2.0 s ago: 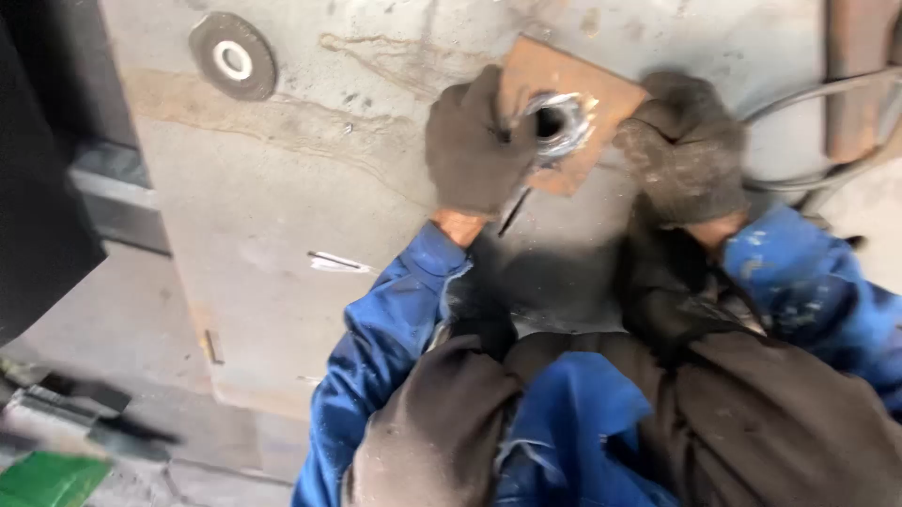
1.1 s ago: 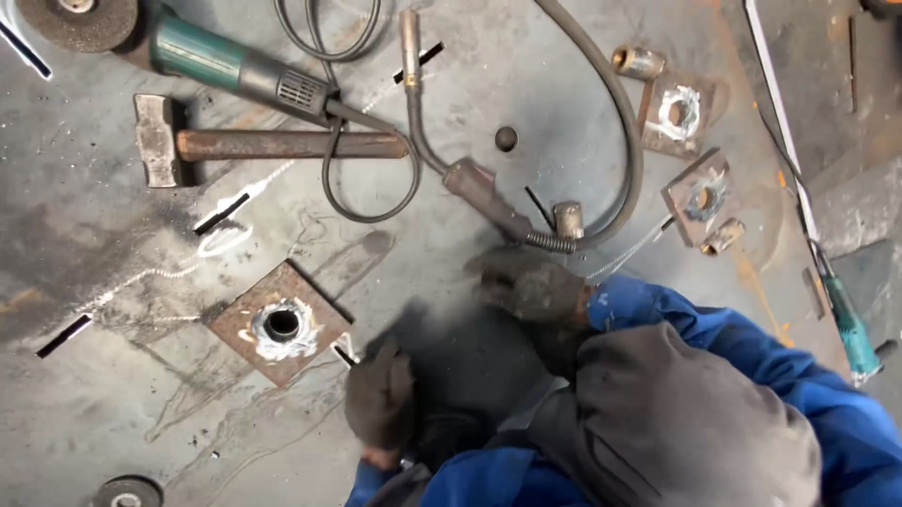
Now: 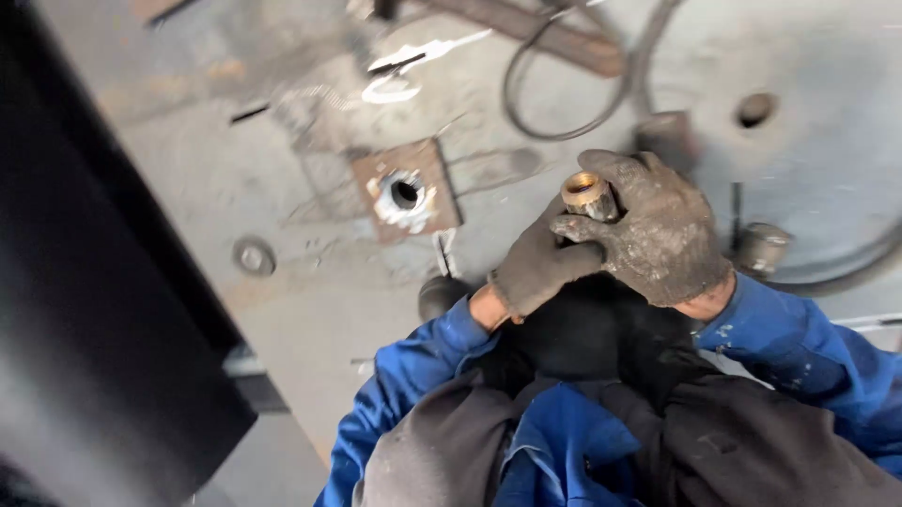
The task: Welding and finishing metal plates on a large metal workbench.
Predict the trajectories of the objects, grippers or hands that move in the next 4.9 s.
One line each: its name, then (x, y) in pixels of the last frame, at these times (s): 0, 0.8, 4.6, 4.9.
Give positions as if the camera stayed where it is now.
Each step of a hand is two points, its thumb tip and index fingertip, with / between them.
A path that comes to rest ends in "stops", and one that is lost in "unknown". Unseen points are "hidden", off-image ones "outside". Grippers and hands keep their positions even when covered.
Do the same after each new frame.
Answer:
short metal cylinder with brassy end: (589, 196) (532, 228) (423, 233) (422, 231)
wooden-handled hammer: (493, 17) (493, 17) (483, 198) (441, 247)
left hand: (598, 256)/(599, 191) (556, 252)/(560, 249) (456, 228)/(412, 195) (451, 233)/(415, 199)
right hand: (565, 228)/(585, 162) (551, 218)/(545, 203) (479, 210)/(486, 173) (448, 278)/(450, 240)

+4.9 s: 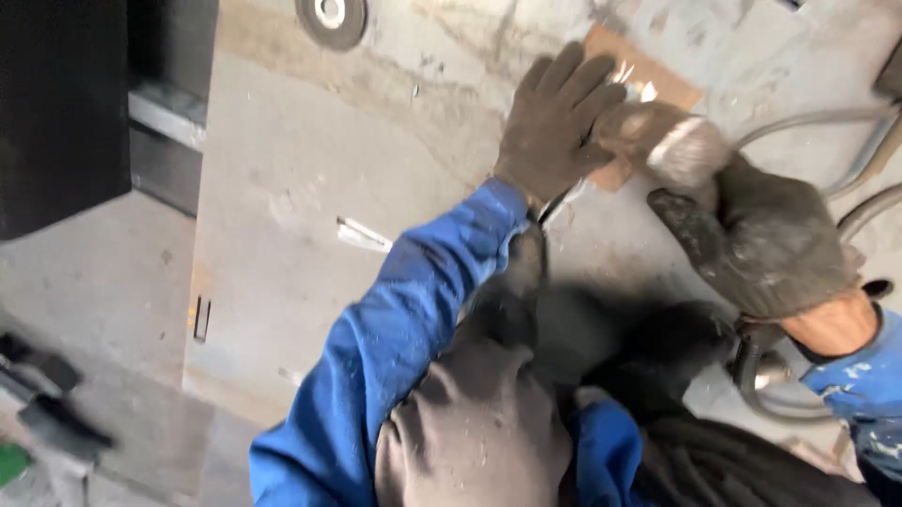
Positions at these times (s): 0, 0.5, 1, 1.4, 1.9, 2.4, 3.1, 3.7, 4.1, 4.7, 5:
short metal cylinder with brassy end: (617, 114) (619, 110) (619, 108) (618, 111) (629, 78) stops
wooden-handled hammer: (676, 152) (670, 185) (689, 133) (727, 121) (748, 146) (698, 129) (781, 261) (780, 254) stops
left hand: (622, 138)/(620, 68) (619, 122)/(620, 60) (613, 130)/(618, 53) (605, 128)/(616, 51) (595, 144)/(552, 46) (570, 147)/(555, 65) (524, 135)/(497, 66) (518, 134)/(490, 72) (515, 137)/(485, 79) (505, 143)/(480, 81) (501, 132)/(480, 73)
right hand: (662, 193)/(684, 149) (649, 205)/(669, 167) (660, 180)/(686, 159) (657, 178)/(686, 144) (639, 206)/(679, 157) (605, 194)/(638, 157) (676, 271)/(730, 223) (596, 175)/(655, 37) (597, 175)/(645, 39) (589, 188)/(637, 55) (597, 186)/(648, 60)

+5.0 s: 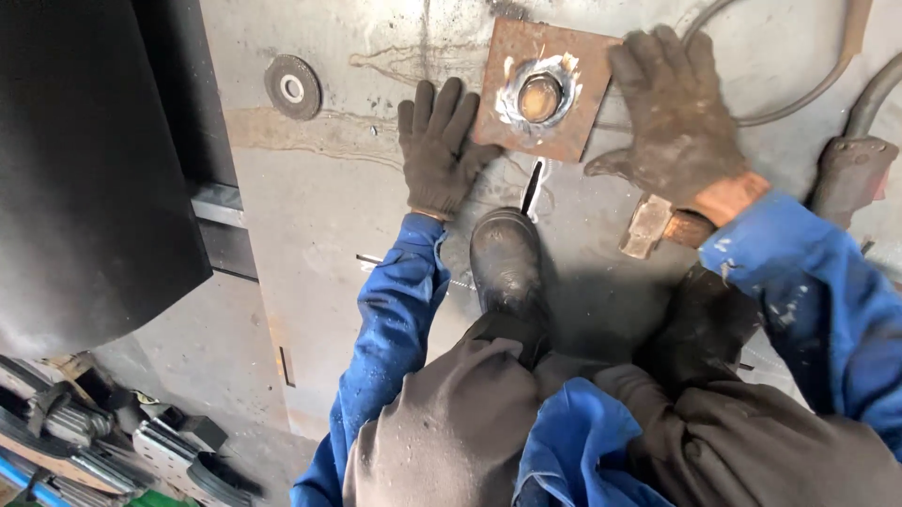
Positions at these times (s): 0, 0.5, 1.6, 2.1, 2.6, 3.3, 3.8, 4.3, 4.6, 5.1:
steel L-shaped square ruler: hidden hidden hidden hidden hidden hidden hidden hidden outside (603, 16)
left hand: (493, 140)/(468, 92) (387, 62)/(373, 34) (372, 130)/(356, 116) (273, 261)/(258, 251) (284, 333)/(273, 322) (423, 322)/(421, 279) (374, 226)/(388, 208) (332, 198)/(352, 182) (306, 158)/(309, 131) (445, 40)/outside
right hand: (590, 178)/(616, 55) (744, 256)/(803, 206) (883, 195)/outside unknown

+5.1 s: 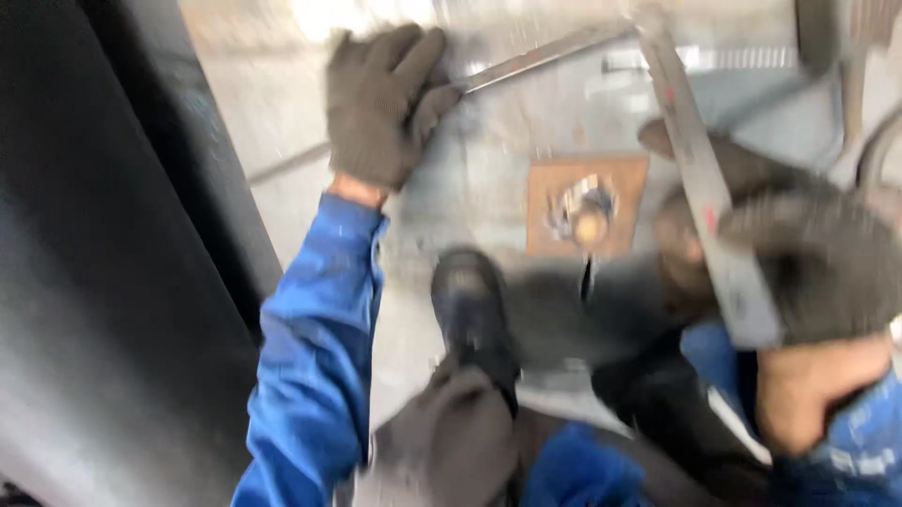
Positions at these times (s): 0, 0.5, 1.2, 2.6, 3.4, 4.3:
steel L-shaped square ruler: (592, 39) (553, 132) (552, 126) (546, 135) (559, 137) (545, 141)
left hand: (457, 89)/(432, 31) (453, 127)/(464, 118) (444, 128)/(462, 100) (440, 103)/(473, 91) (434, 119)/(478, 98) (419, 129)/(460, 106)
right hand: (705, 87)/(668, 65) (734, 30)/(696, 17) (624, 111)/(629, 109) (613, 144)/(627, 104) (635, 146)/(649, 97) (612, 171)/(584, 134)

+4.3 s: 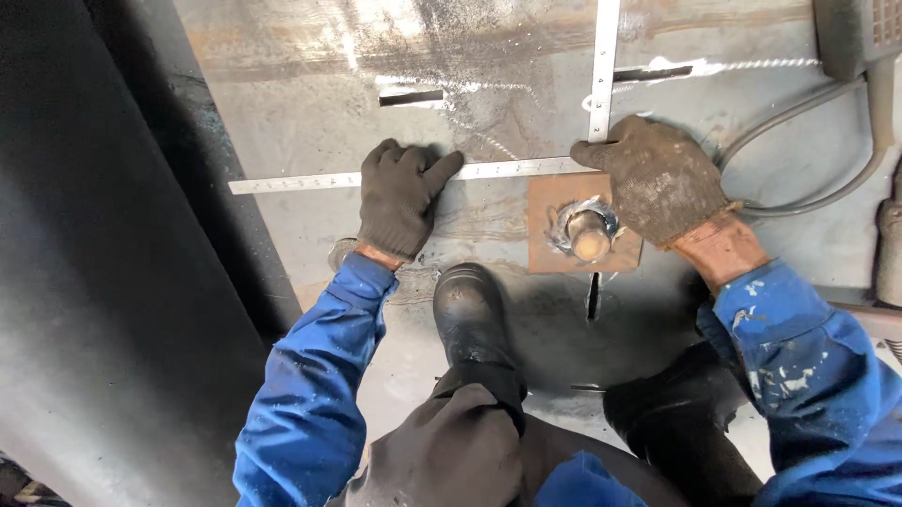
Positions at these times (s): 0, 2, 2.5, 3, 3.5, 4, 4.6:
steel L-shaped square ruler: (536, 166) (352, 130) stops
MIG welding torch: (891, 242) hidden hidden (796, 281) (794, 267) (759, 250) (697, 388)
left hand: (429, 182)/(458, 155) (499, 190)/(458, 151) (493, 196)/(457, 154) (492, 200)/(446, 153) (489, 219)/(439, 165) (487, 217)/(457, 170) (491, 208)/(449, 157)

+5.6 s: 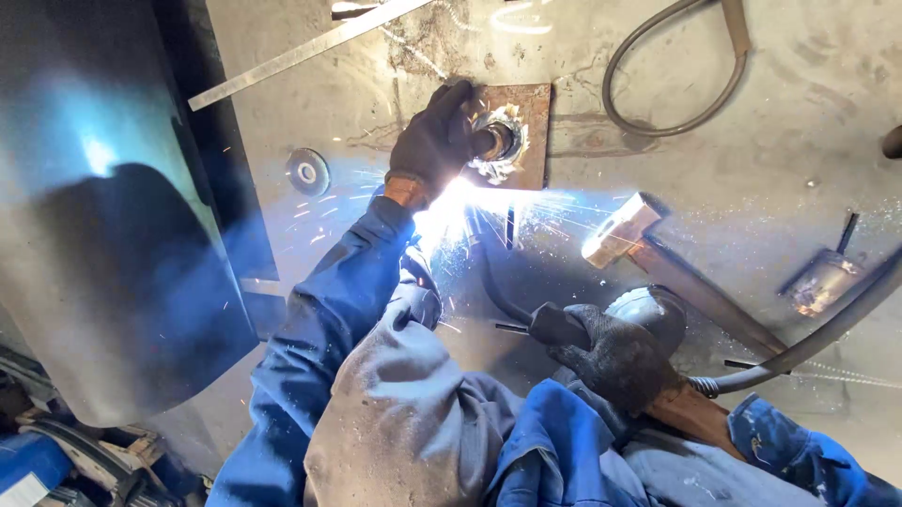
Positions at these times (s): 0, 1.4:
MIG welding torch: (557, 327) (670, 288)
left hand: (466, 110)/(468, 84) (490, 155)/(481, 108)
right hand: (555, 352)/(559, 320) (673, 318)/(648, 296)

